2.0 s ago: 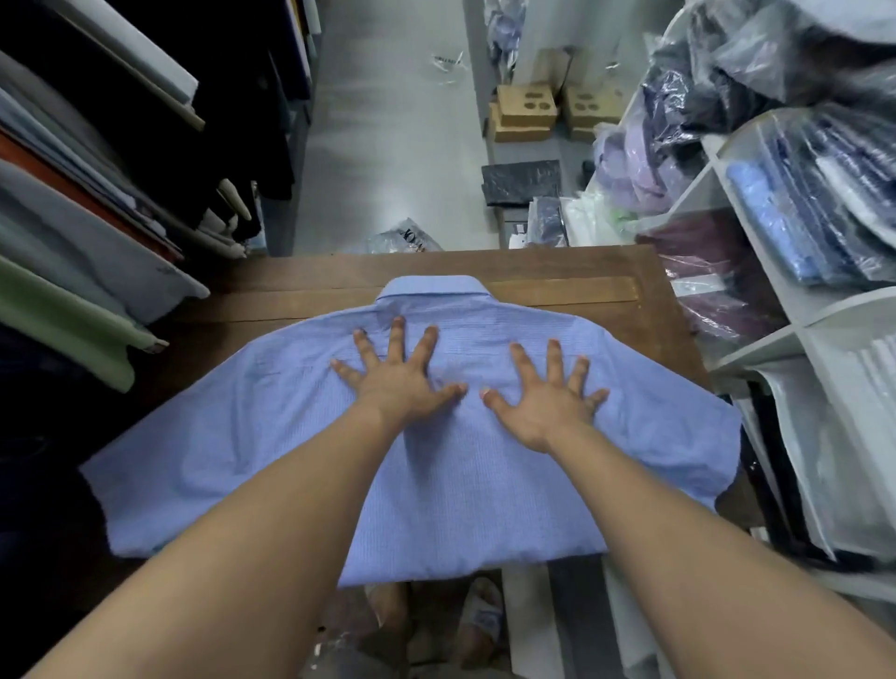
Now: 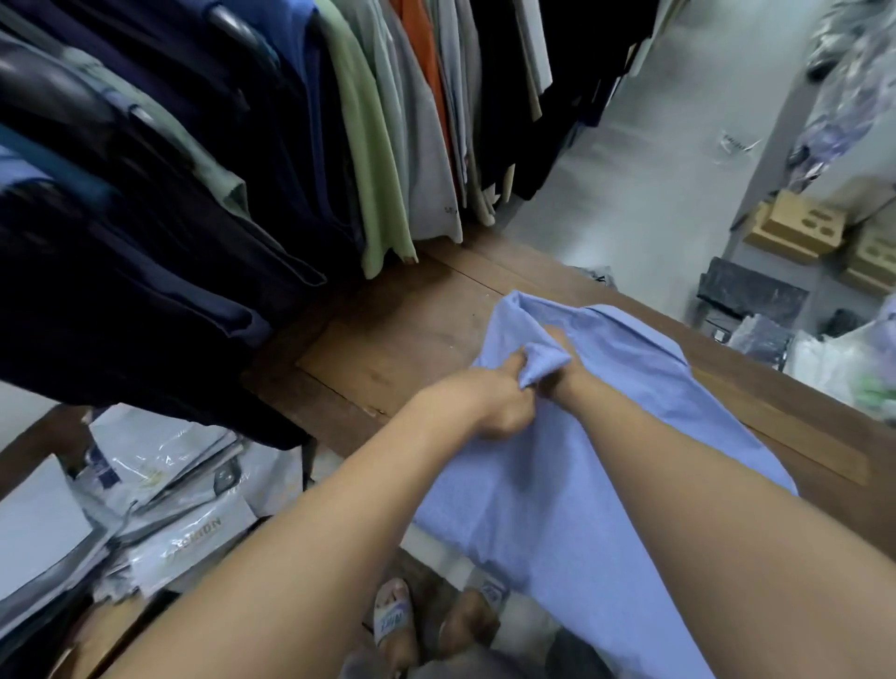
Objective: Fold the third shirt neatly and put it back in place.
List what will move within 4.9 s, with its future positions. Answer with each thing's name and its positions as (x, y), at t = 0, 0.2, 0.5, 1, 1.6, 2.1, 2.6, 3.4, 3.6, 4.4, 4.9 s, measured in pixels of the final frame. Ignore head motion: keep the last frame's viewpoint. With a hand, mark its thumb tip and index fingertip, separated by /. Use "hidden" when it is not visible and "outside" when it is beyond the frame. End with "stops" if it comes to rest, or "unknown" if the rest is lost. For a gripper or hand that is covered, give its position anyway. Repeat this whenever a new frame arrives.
light blue checked short-sleeved shirt: hidden (572, 466) (593, 508) (556, 531) (559, 534) (571, 524) (585, 517) (573, 520) (572, 514) (573, 501) (591, 469)

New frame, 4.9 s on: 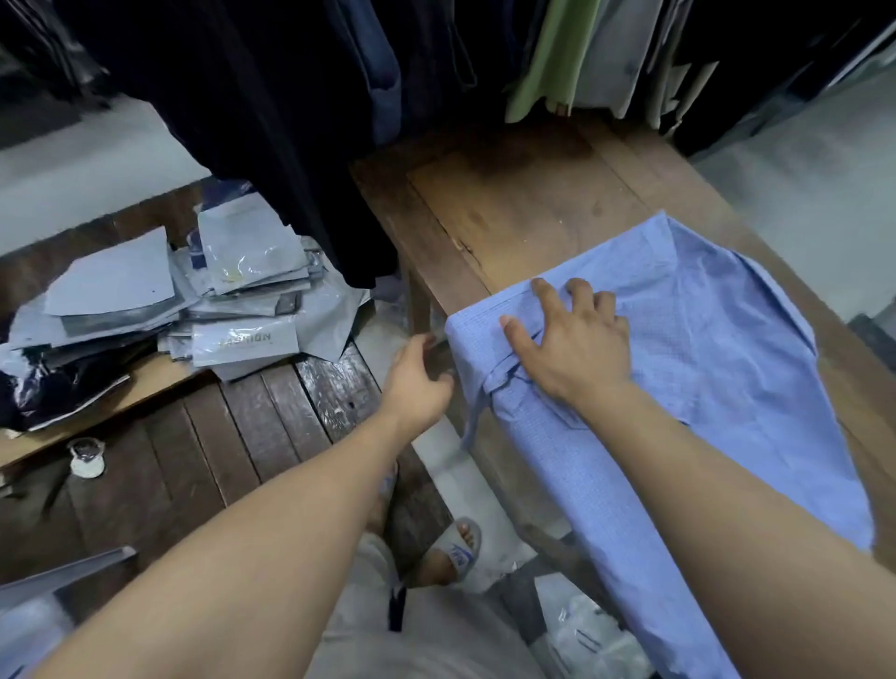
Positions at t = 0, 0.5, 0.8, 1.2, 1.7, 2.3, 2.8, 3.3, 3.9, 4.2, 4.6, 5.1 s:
light blue checked short-sleeved shirt: (651, 392) (647, 375) (674, 381) (642, 430) (651, 474) (657, 435) (638, 443) (593, 395) (631, 412) (643, 422) (634, 427) (630, 422)
left hand: (450, 369)/(438, 342) (432, 353)/(421, 358) (434, 316)/(431, 311) (605, 337)/(615, 312) (684, 423)/(677, 365) (744, 562)/(761, 521) (847, 378)/(790, 475) (705, 439)/(716, 394) (667, 615)/(650, 586) (648, 562)/(646, 544) (569, 543)/(585, 544) (535, 540)/(572, 554)
right hand: (509, 317)/(540, 283) (496, 334)/(535, 279) (531, 321)/(555, 283) (749, 376)/(760, 363) (804, 554)/(861, 544) outside (779, 443)/(753, 431) (767, 488)/(787, 442) (752, 488)/(789, 439) (735, 499)/(779, 441) (732, 468)/(789, 441) (732, 460)/(806, 431)

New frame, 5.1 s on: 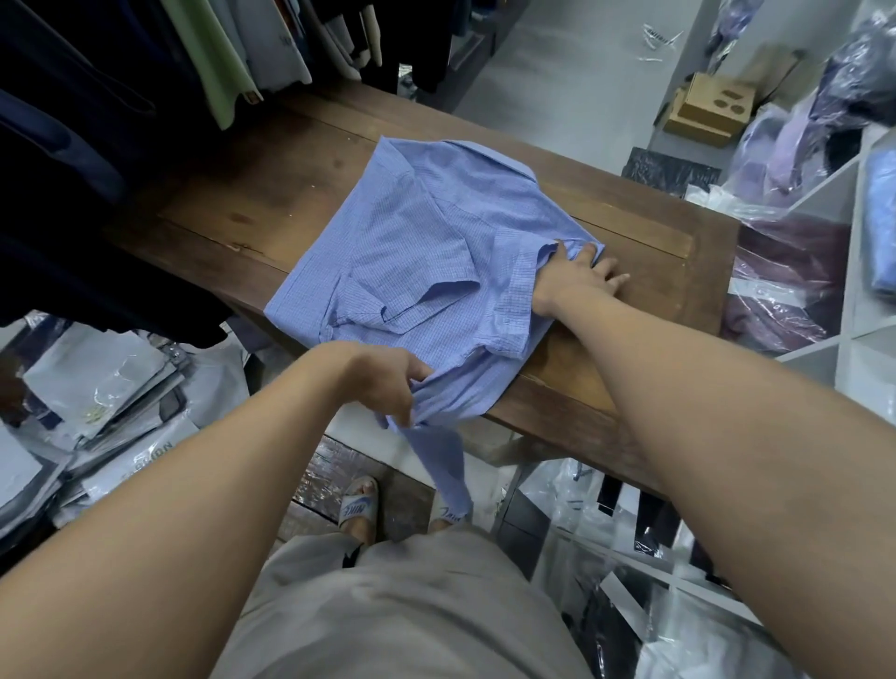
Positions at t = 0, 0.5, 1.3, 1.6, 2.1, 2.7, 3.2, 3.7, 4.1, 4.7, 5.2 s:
light blue checked short-sleeved shirt: (434, 301) (433, 302) (433, 270) (426, 286) (430, 291) (433, 284) (430, 284) (430, 292) (436, 298) stops
left hand: (407, 426)/(434, 416) (452, 376)/(432, 393) (429, 307)/(442, 305) (468, 306)/(437, 346) (461, 388)/(439, 398) (442, 346)/(432, 356) (428, 343)/(419, 354) (443, 383)/(421, 383) (467, 406)/(462, 409) (465, 397)/(442, 391) (442, 409)/(442, 408)
right hand: (526, 287)/(561, 238) (502, 274)/(540, 247) (534, 289)/(538, 257) (545, 274)/(550, 249) (580, 237)/(575, 234) (566, 234)/(572, 233) (553, 226)/(563, 222) (558, 226)/(572, 225) (578, 235)/(577, 232) (590, 211)/(588, 216) (577, 208)/(585, 211)

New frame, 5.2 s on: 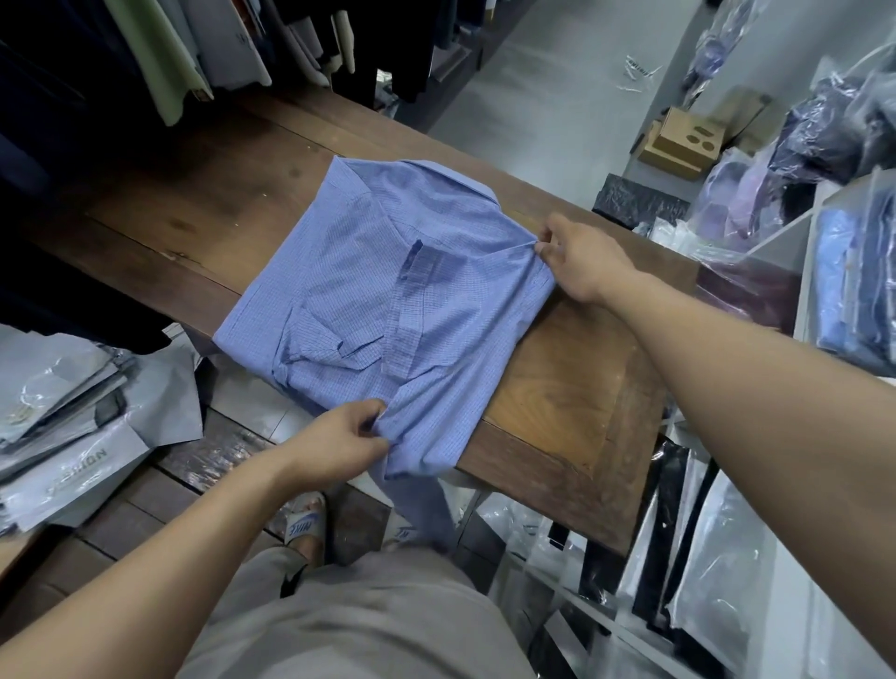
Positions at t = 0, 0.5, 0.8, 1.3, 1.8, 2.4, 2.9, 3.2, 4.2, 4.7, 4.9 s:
light blue checked short-sleeved shirt: (392, 329) (400, 320) (407, 346) (394, 331) (392, 324) (386, 331) (383, 323) (389, 322) (381, 328) stops
left hand: (383, 447)/(385, 444) (383, 346)/(373, 377) (429, 286)/(393, 264) (387, 275)/(377, 273) (372, 269)/(369, 271) (336, 249)/(333, 263) (335, 249)/(331, 255) (364, 259)/(354, 235) (380, 438)/(357, 453) (361, 418)/(343, 417) (352, 426)/(336, 421)
right hand: (539, 241)/(547, 245) (536, 245)/(533, 243) (550, 266)/(539, 251) (539, 265)/(537, 246) (538, 260)/(544, 250) (519, 245)/(544, 259) (512, 245)/(543, 248) (531, 250)/(536, 246) (545, 242)/(550, 229) (541, 241)/(549, 228) (532, 242)/(545, 228)

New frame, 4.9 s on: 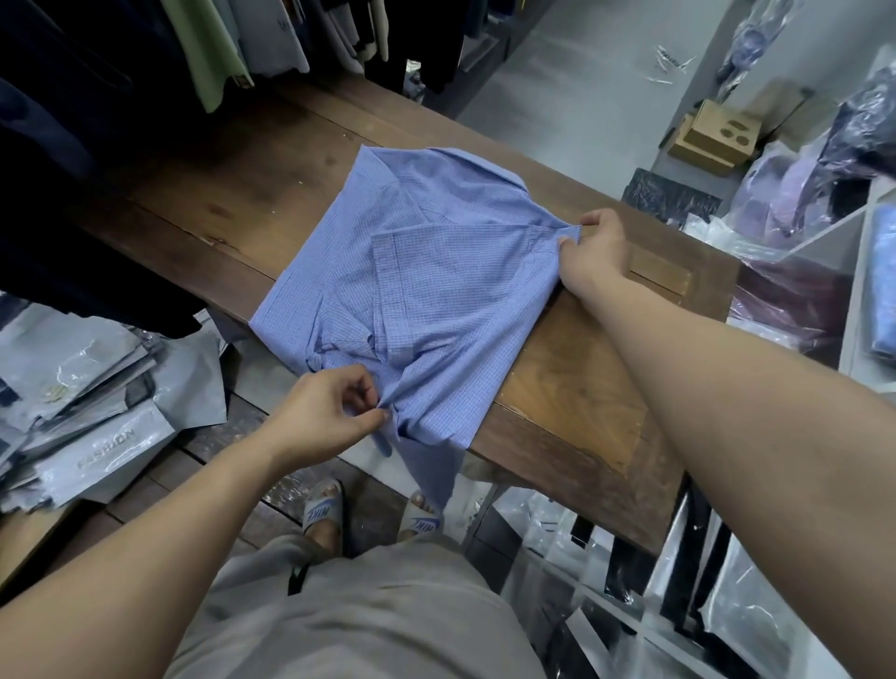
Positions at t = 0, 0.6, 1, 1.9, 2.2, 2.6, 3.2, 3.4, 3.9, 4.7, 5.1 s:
light blue checked short-sleeved shirt: (413, 319) (419, 319) (424, 316) (390, 326) (384, 331) (396, 323) (397, 332) (400, 331) (401, 333) (399, 335) (394, 339)
left hand: (384, 415)/(370, 410) (392, 283)/(372, 312) (417, 305)/(387, 298) (386, 381)/(361, 403) (415, 470)/(387, 468) (385, 438)/(388, 441) (344, 429)/(347, 414) (370, 430)/(367, 412) (367, 450)/(357, 451) (383, 462)/(395, 465) (419, 448)/(412, 457)
right hand: (569, 235)/(581, 221) (566, 235)/(579, 229) (568, 234)/(580, 229) (468, 340)/(481, 347) (423, 482)/(441, 504) (443, 446)/(463, 440) (426, 451)/(426, 461) (418, 463)/(417, 469) (440, 471)/(454, 463) (438, 503)/(426, 519) (430, 482)/(458, 468)

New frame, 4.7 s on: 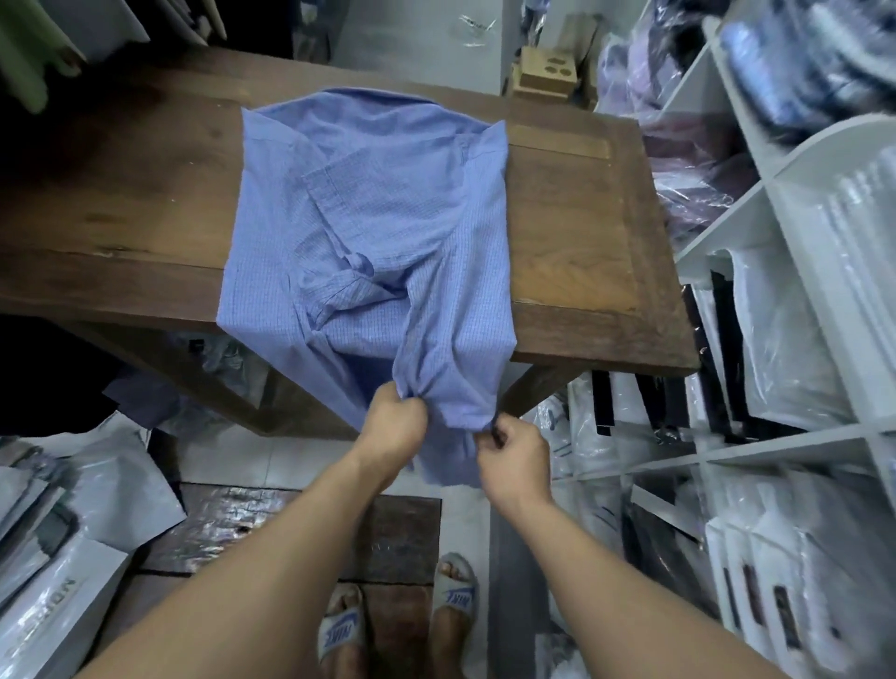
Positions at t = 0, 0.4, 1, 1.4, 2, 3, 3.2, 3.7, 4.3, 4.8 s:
light blue checked short-sleeved shirt: (375, 280) (375, 279) (378, 280) (374, 277) (377, 284) (394, 277) (397, 274) (392, 276) (369, 348) (299, 453)
left hand: (414, 416)/(428, 411) (452, 371)/(447, 388) (431, 359)/(435, 383) (433, 350)/(436, 379) (303, 421)/(299, 417) (333, 434)/(328, 432) (324, 434)/(319, 428) (300, 443)/(292, 443) (277, 562)/(276, 571) (164, 590)/(168, 529)
right hand: (484, 435)/(484, 448) (472, 409)/(490, 387) (512, 374)/(505, 391) (481, 357)/(488, 396) (445, 405)/(452, 397) (417, 458)/(425, 453) (420, 466)/(423, 463) (423, 486)/(422, 481) (408, 560)/(417, 551) (460, 600)/(475, 564)

